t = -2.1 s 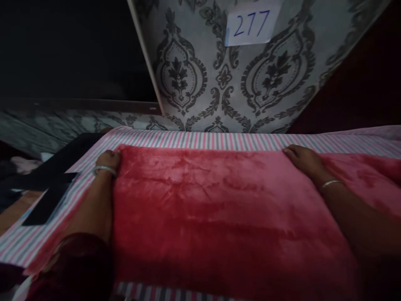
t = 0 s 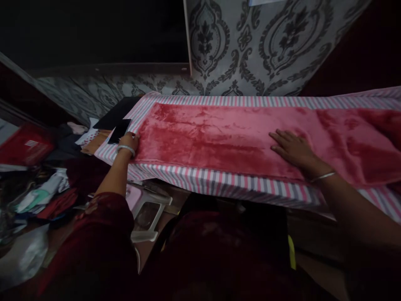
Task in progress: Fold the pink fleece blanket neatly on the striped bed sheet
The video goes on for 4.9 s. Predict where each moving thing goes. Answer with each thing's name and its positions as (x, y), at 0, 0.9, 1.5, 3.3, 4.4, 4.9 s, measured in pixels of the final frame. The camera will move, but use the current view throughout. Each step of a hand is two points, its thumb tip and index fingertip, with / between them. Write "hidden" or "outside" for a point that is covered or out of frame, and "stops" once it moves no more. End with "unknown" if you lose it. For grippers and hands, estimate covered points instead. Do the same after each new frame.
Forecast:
pink fleece blanket: (269, 140) (257, 149) (256, 148) (257, 148) (252, 147) (245, 147)
left hand: (138, 137)/(134, 136) (209, 106)/(209, 109) (211, 106)/(209, 109) (147, 117)/(143, 124) unknown
right hand: (269, 146)/(268, 135) (261, 109)/(260, 106) (258, 105)/(259, 108) (255, 120)/(252, 112) (254, 116)/(253, 112) (240, 112)/(241, 107)

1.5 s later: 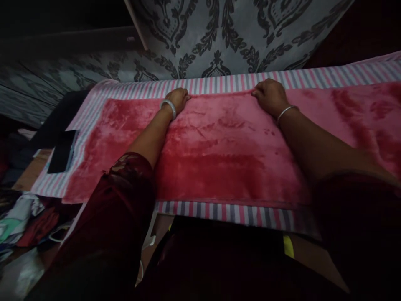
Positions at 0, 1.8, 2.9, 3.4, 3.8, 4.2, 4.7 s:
pink fleece blanket: (251, 149) (252, 154) (246, 148) (238, 153) (239, 157) (197, 165) (179, 163)
left hand: (189, 96)/(187, 100) (98, 126)/(98, 135) unknown
right hand: (252, 90)/(252, 93) (248, 114)/(244, 101) (247, 108)/(245, 101) (228, 103)/(229, 94) (206, 102)/(206, 92) (150, 112)/(149, 101) (129, 115)/(137, 115)

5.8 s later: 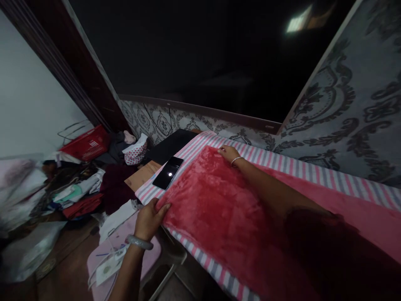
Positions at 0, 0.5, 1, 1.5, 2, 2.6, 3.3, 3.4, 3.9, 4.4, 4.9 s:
pink fleece blanket: (269, 238) (368, 285) (330, 249) (371, 241) (345, 235) outside outside outside outside outside outside
left hand: (169, 203)/(161, 209) (164, 199)/(155, 197) (316, 205)/(310, 184) (319, 202)/(303, 180) unknown
right hand: (218, 152)/(217, 152) (284, 175)/(280, 164) (350, 244)/(347, 215) unknown

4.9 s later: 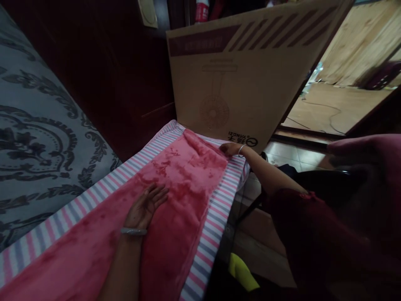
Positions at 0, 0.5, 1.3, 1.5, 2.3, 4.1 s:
pink fleece blanket: (116, 242) (110, 244) (111, 243) (112, 244) (109, 252) (142, 222)
right hand: (224, 156)/(218, 152) (227, 151)/(225, 150) (228, 149)/(228, 149) (232, 142)/(231, 141) (203, 137)/(201, 135) (199, 137)/(200, 136)

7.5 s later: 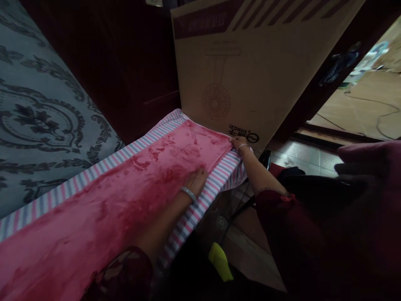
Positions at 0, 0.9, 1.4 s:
pink fleece blanket: (100, 217) (57, 283) (54, 277)
left hand: (201, 178)/(205, 176) (157, 250)/(161, 223) (155, 251)/(164, 229)
right hand: (228, 140)/(230, 142) (229, 141)/(231, 141) (218, 142)/(222, 134)

